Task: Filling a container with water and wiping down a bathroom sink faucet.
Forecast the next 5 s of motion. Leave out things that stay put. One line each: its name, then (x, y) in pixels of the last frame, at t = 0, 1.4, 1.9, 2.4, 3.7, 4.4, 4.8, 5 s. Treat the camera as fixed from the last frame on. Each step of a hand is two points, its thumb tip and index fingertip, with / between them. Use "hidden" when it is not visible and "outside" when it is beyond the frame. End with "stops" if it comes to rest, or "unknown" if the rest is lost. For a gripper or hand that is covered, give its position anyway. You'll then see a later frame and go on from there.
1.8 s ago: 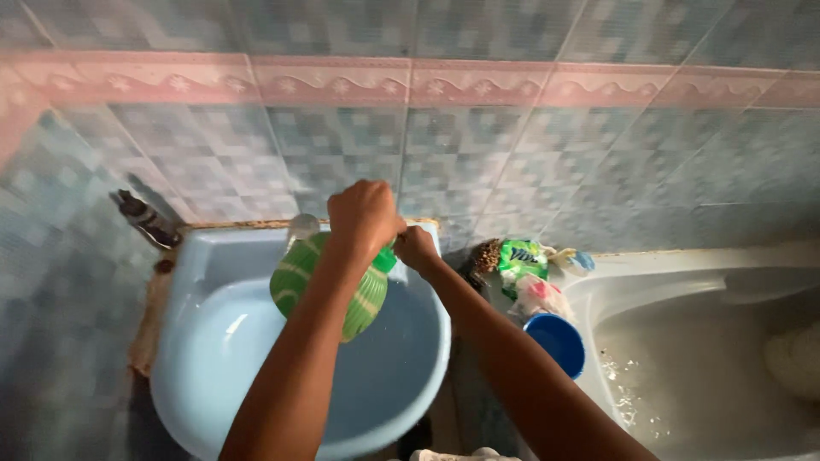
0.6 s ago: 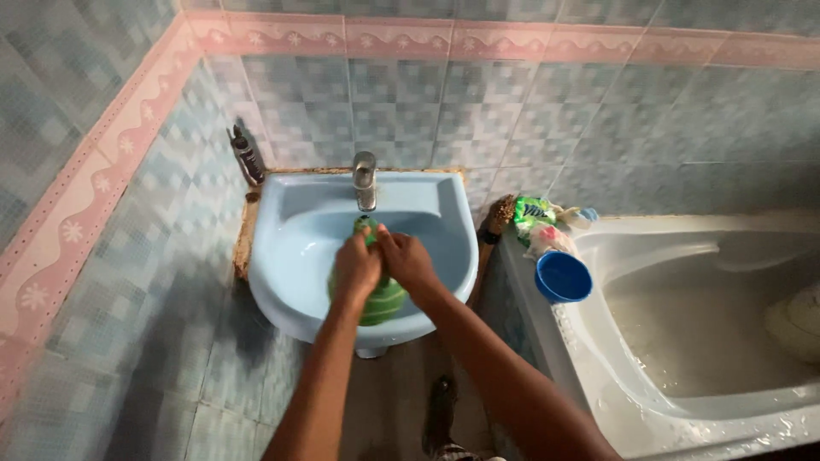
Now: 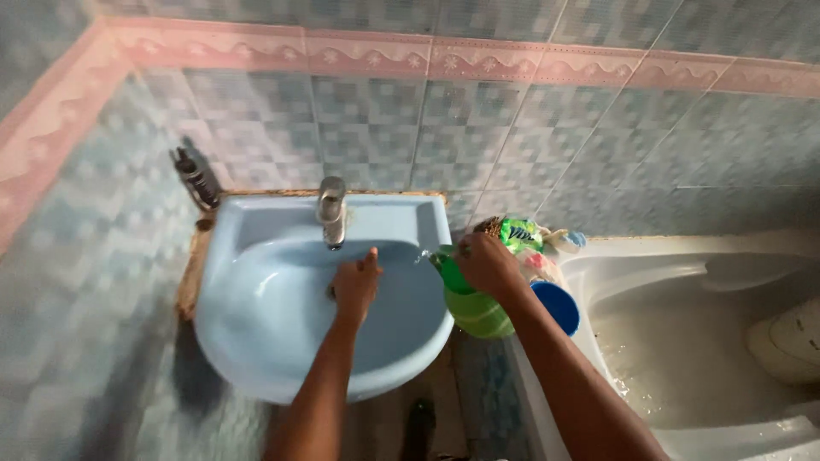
green plastic kettle: (478, 301) (425, 259) (488, 313) (565, 458) (577, 413) stops
white and pink cleaning cloth: (538, 266) (538, 266) (538, 266) (538, 266) (543, 284) (584, 227) (547, 253) (502, 255)
left hand: (375, 253)/(377, 277) (384, 225)/(378, 249) (485, 283)/(485, 279) (573, 431)/(569, 426) (527, 288)/(542, 277) (556, 238)/(563, 222) (550, 289)/(538, 260) (503, 279)/(473, 243)
right hand: (459, 249)/(464, 247) (425, 232)/(437, 229) (504, 305)/(517, 304) (574, 455)/(586, 456) (566, 320)/(572, 319) (603, 254)/(605, 259) (558, 259)/(553, 257) (519, 255)/(511, 254)

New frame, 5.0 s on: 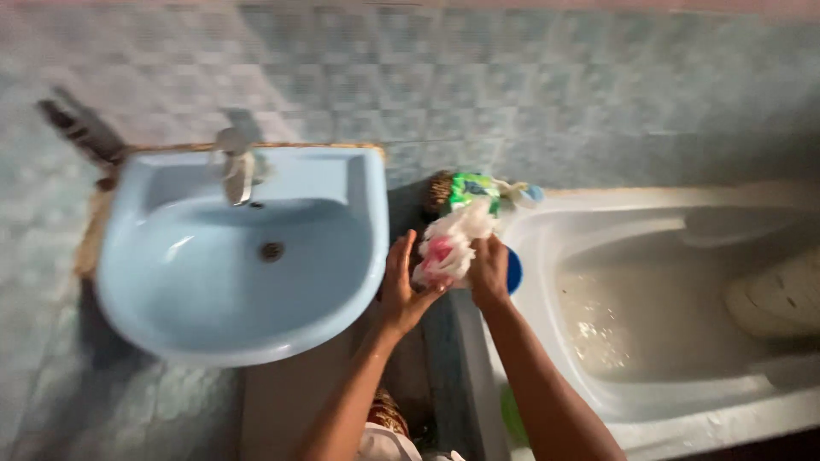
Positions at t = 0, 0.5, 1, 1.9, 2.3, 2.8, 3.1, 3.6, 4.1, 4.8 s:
white and pink cleaning cloth: (452, 246) (319, 241) (349, 228) (323, 239) (323, 234) (310, 233) (331, 236) (324, 233) (292, 219) (333, 198)
left hand: (445, 278)/(411, 236) (322, 265)/(307, 247) (332, 260)/(309, 209) (301, 236)/(298, 218) (304, 232)/(301, 217) (286, 234)/(281, 218) (300, 239)/(293, 222) (270, 227)/(265, 218) (237, 219)/(227, 206) (254, 214)/(246, 202)
right hand: (479, 241)/(472, 238) (327, 233)/(355, 220) (353, 219)/(367, 215) (329, 231)/(335, 233) (332, 229)/(334, 230) (315, 225)/(321, 224) (305, 226)/(312, 222) (334, 216)/(341, 214) (279, 202)/(291, 192) (322, 181)/(327, 170)

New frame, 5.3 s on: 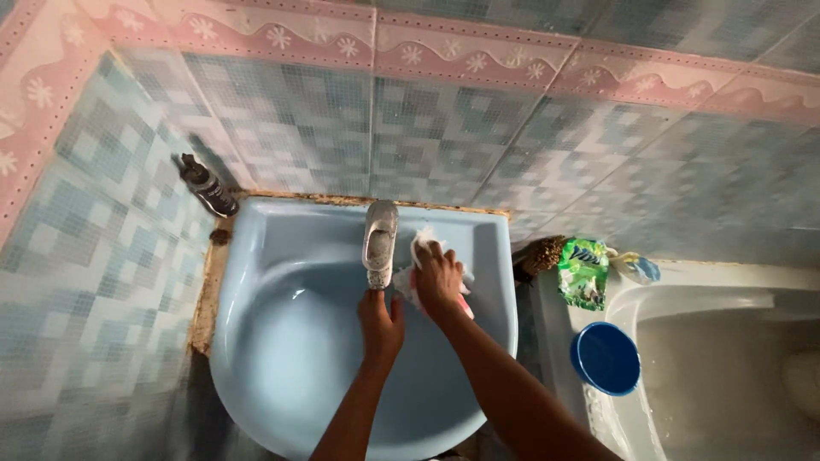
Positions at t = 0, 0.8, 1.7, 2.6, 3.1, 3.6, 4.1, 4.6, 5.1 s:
white and pink cleaning cloth: (432, 273) (444, 271) (444, 270) (452, 314) (484, 329) (634, 402) (623, 379) (609, 368) (609, 368)
left hand: (396, 297)/(383, 283) (419, 271)/(408, 255) (422, 273)/(415, 259) (406, 298)/(398, 286) (475, 314)/(480, 312) (600, 381)/(575, 360) (584, 382)/(567, 364) (651, 416)/(648, 405) outside
right hand: (418, 271)/(417, 245) (415, 271)/(410, 245) (415, 251)/(413, 227) (452, 277)/(453, 258) (500, 325)/(497, 303) (637, 397)/(650, 391) (584, 387)/(593, 366) (679, 420)/(682, 410) outside

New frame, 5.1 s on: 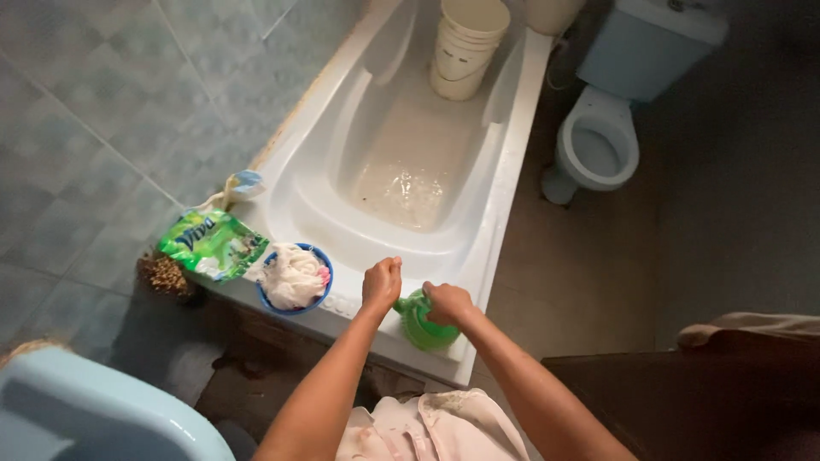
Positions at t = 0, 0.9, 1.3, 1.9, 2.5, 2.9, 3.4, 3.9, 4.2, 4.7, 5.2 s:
green plastic kettle: (429, 323) (109, 308) outside (15, 386) (10, 442) outside outside outside outside outside outside
left hand: (399, 258)/(396, 271) (23, 351)/(67, 368) (34, 407)/(42, 386) (29, 426)/(48, 426) (199, 416)/(203, 416) outside outside outside outside outside outside
right hand: (431, 315)/(431, 293) (59, 316)/(56, 312) outside outside outside outside outside outside outside outside outside

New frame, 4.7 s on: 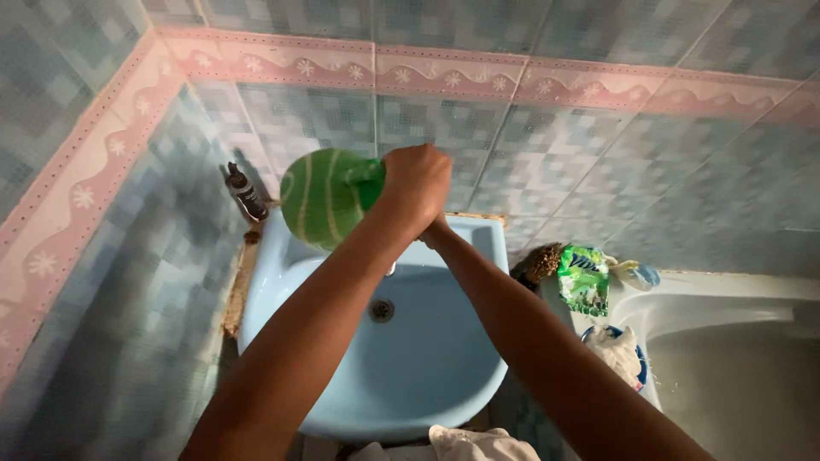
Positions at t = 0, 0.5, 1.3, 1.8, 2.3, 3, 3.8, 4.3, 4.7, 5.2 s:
green plastic kettle: (331, 199) (307, 214) (298, 199) (262, 226) (235, 230) (346, 209) (468, 223) (437, 252) (457, 252) (460, 243)
left hand: (430, 182)/(428, 179) (406, 177)/(402, 170) (405, 167)/(403, 160) (362, 177)/(360, 170) (338, 176)/(338, 174) (435, 187)/(436, 184) (483, 160)/(474, 151) (520, 233)/(523, 236) (475, 206)/(467, 199) (469, 219)/(465, 210)
right hand: (405, 194)/(401, 212) (383, 220)/(393, 227) (372, 208)/(378, 222) (341, 222)/(341, 230) (335, 225)/(335, 230) (441, 212)/(438, 221) (483, 218)/(482, 230) (473, 253)/(473, 255) (471, 238)/(472, 246) (477, 229)/(481, 241)

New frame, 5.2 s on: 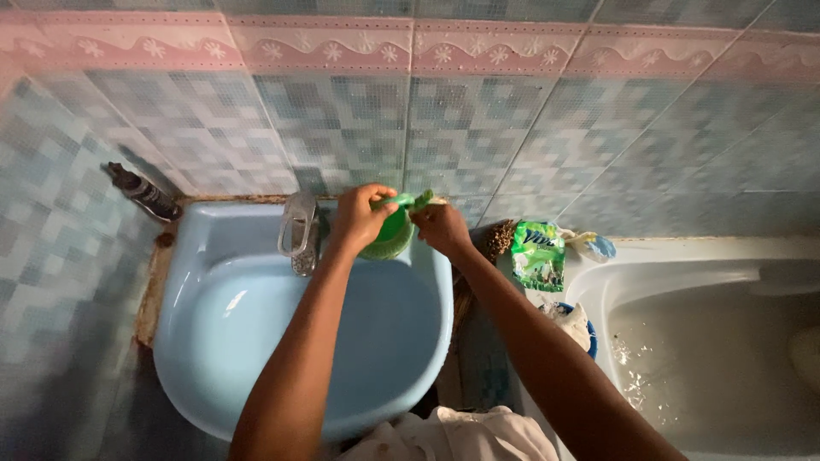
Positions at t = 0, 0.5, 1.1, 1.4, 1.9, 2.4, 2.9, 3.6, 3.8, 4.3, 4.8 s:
left hand: (395, 205)/(391, 193) (391, 213)/(392, 201) (329, 217)/(323, 257) (311, 231)/(303, 255) (296, 264)/(309, 247) (326, 292)/(315, 248) (363, 304)/(351, 322) (346, 302)/(353, 298) (332, 286)/(347, 273) (312, 250)/(318, 278) (326, 261)/(326, 261)
right hand: (411, 212)/(418, 224) (388, 262)/(399, 265) (350, 245)/(367, 263) (318, 250)/(325, 257) (311, 270)/(321, 270) (330, 297)/(347, 254) (377, 334)/(380, 324) (401, 325)/(391, 301) (353, 323)/(356, 292) (333, 286)/(339, 293) (332, 300)/(343, 277)

